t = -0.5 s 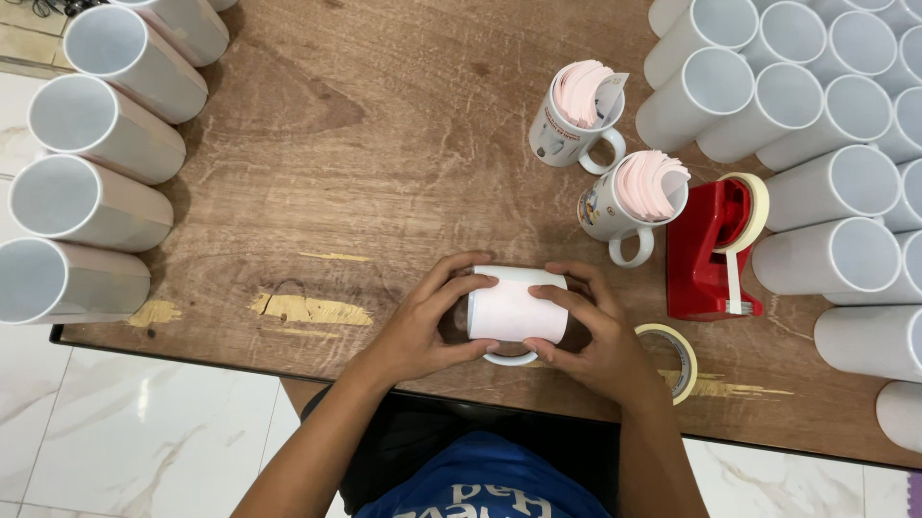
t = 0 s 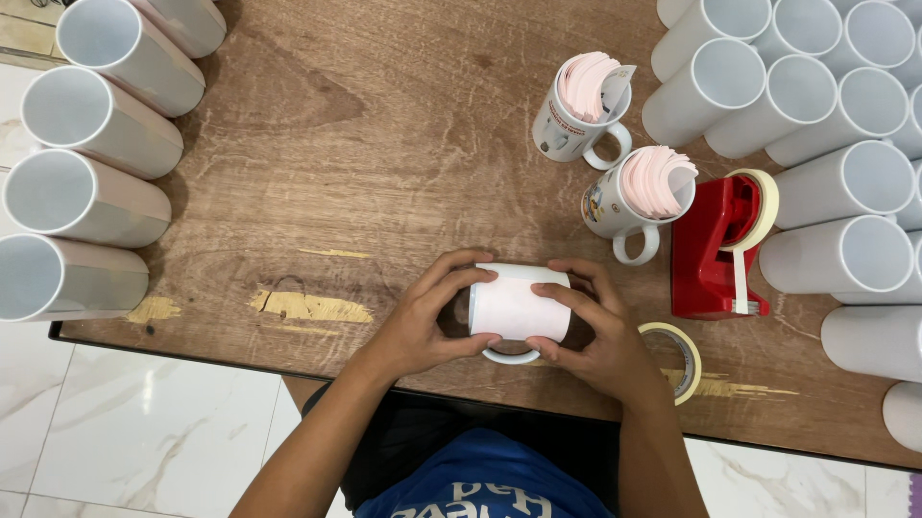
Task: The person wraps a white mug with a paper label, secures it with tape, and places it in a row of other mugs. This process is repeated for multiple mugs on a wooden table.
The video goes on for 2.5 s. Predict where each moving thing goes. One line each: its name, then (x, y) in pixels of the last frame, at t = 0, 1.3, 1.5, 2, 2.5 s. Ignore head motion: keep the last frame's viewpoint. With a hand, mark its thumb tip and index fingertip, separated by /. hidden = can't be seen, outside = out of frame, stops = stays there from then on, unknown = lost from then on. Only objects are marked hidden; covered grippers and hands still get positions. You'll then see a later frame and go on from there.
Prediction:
right hand: (529, 342)/(535, 288) (535, 342)/(544, 283) (534, 340)/(544, 282) (534, 341)/(544, 283) (564, 373)/(585, 299)

